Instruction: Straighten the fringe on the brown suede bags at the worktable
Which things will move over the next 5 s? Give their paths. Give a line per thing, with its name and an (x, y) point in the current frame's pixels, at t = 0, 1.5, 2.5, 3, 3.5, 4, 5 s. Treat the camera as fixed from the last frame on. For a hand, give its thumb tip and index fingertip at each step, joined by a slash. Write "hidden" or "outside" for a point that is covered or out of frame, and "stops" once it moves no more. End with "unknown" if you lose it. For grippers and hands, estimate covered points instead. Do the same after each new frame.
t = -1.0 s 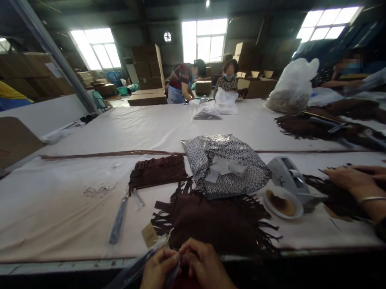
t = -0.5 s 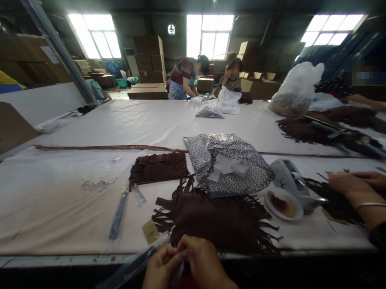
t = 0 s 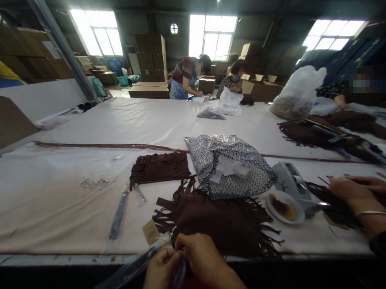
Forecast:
small plastic-sleeved zipper tassel: (180, 271) (185, 274) (181, 266) (180, 288) outside (183, 288) (177, 285)
left hand: (181, 251)/(178, 262) (184, 254)/(182, 258) (181, 259)/(178, 264) (182, 264)/(186, 267) (183, 266)/(189, 268) (186, 265)/(192, 271) (190, 266)/(197, 267)
right hand: (185, 255)/(178, 255) (191, 271)/(184, 265) (185, 269)/(180, 265) (182, 269)/(180, 269) (182, 270)/(180, 269) (184, 271)/(185, 265) (182, 272)/(184, 267)

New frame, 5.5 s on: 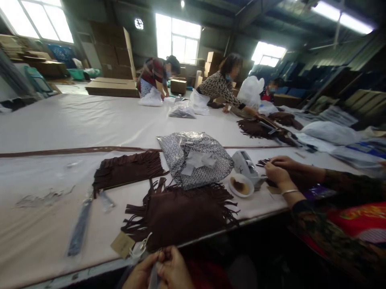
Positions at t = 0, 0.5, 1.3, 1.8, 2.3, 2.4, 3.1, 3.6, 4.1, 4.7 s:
brown fringed suede bag: (184, 213) (184, 213) (184, 213) (180, 214) (177, 204) stops

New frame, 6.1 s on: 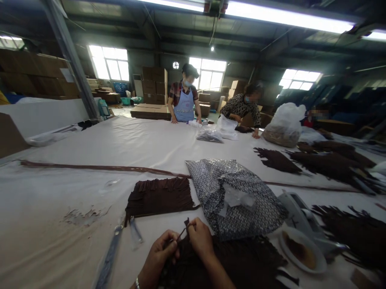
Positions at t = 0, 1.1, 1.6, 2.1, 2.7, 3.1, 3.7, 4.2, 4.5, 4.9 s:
brown fringed suede bag: (217, 262) (218, 265) (224, 265) (226, 269) (221, 263) (227, 261) (223, 247) (222, 261) (222, 255) (223, 241)
black-and-white patterned plastic bag: (235, 197) (235, 197) (234, 181) (236, 192) stops
left hand: (179, 241)/(178, 244) (175, 233)/(171, 224) (188, 245)/(187, 234) (215, 231)/(215, 234) (202, 213)/(203, 217) (223, 223)/(223, 217) (222, 230)/(220, 231) (214, 223)/(213, 227) (216, 223)/(213, 225) (221, 227)/(217, 229)
right hand: (193, 226)/(190, 228) (217, 215)/(211, 216) (224, 200)/(224, 189) (231, 229)/(230, 230) (231, 214)/(233, 225) (233, 215)/(233, 226) (227, 226)/(226, 229) (230, 221)/(227, 224) (223, 231)/(220, 227) (223, 230)/(221, 231)

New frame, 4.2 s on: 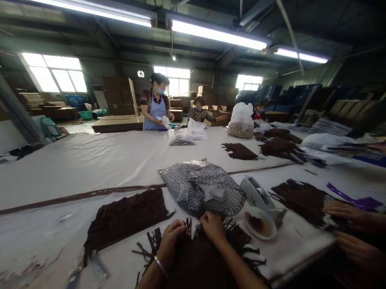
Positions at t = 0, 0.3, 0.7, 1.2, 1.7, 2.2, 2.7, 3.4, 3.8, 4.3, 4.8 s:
brown fringed suede bag: (199, 261) (197, 255) (198, 240) (198, 241) (197, 242) (198, 244) (201, 258) (200, 263) (199, 266) (199, 272) (201, 272)
left hand: (186, 226)/(185, 230) (188, 225)/(187, 228) (193, 227)/(190, 231) (192, 226)/(190, 230) (186, 225)/(185, 233) (186, 223)/(181, 217) (200, 231)/(198, 229) (192, 226)/(191, 233) (193, 229)/(192, 235) (185, 236)/(182, 229) (198, 242)/(200, 246)
right hand: (203, 218)/(202, 221) (196, 230)/(194, 228) (196, 230)/(195, 231) (195, 229)/(195, 231) (197, 222)/(195, 226) (194, 219)/(190, 220) (194, 218)/(194, 218) (208, 236)/(206, 229) (203, 231)/(199, 228) (212, 256)/(213, 252) (208, 230)/(206, 230)

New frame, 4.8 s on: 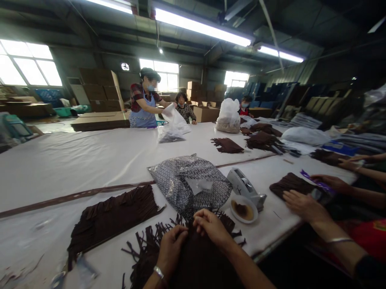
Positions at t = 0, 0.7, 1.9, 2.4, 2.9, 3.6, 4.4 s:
brown fringed suede bag: (190, 258) (190, 252) (190, 254) (190, 255) (190, 252) (191, 251) (200, 255)
left hand: (187, 232)/(189, 236) (179, 229)/(181, 237) (180, 219)/(181, 228) (178, 219)/(182, 226) (193, 227)/(189, 229) (194, 221)/(195, 222) (191, 221)/(191, 218)
right hand: (196, 219)/(195, 220) (197, 220)/(194, 223) (203, 218)/(200, 221) (193, 228)/(193, 228) (199, 227)/(195, 221) (202, 217)/(200, 218) (216, 212)/(212, 209)

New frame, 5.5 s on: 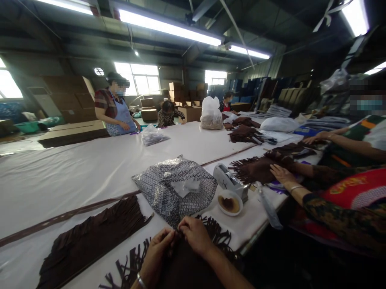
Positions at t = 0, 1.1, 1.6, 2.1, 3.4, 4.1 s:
brown fringed suede bag: (178, 263) hidden hidden (182, 239) (192, 261) (200, 260)
black-and-white patterned plastic bag: (176, 189) (177, 184) (182, 170) stops
right hand: (182, 226)/(180, 229) (166, 202)/(163, 191) (177, 178)/(174, 172) (173, 212)/(168, 209) (213, 217)/(211, 214) (219, 220)/(217, 222)

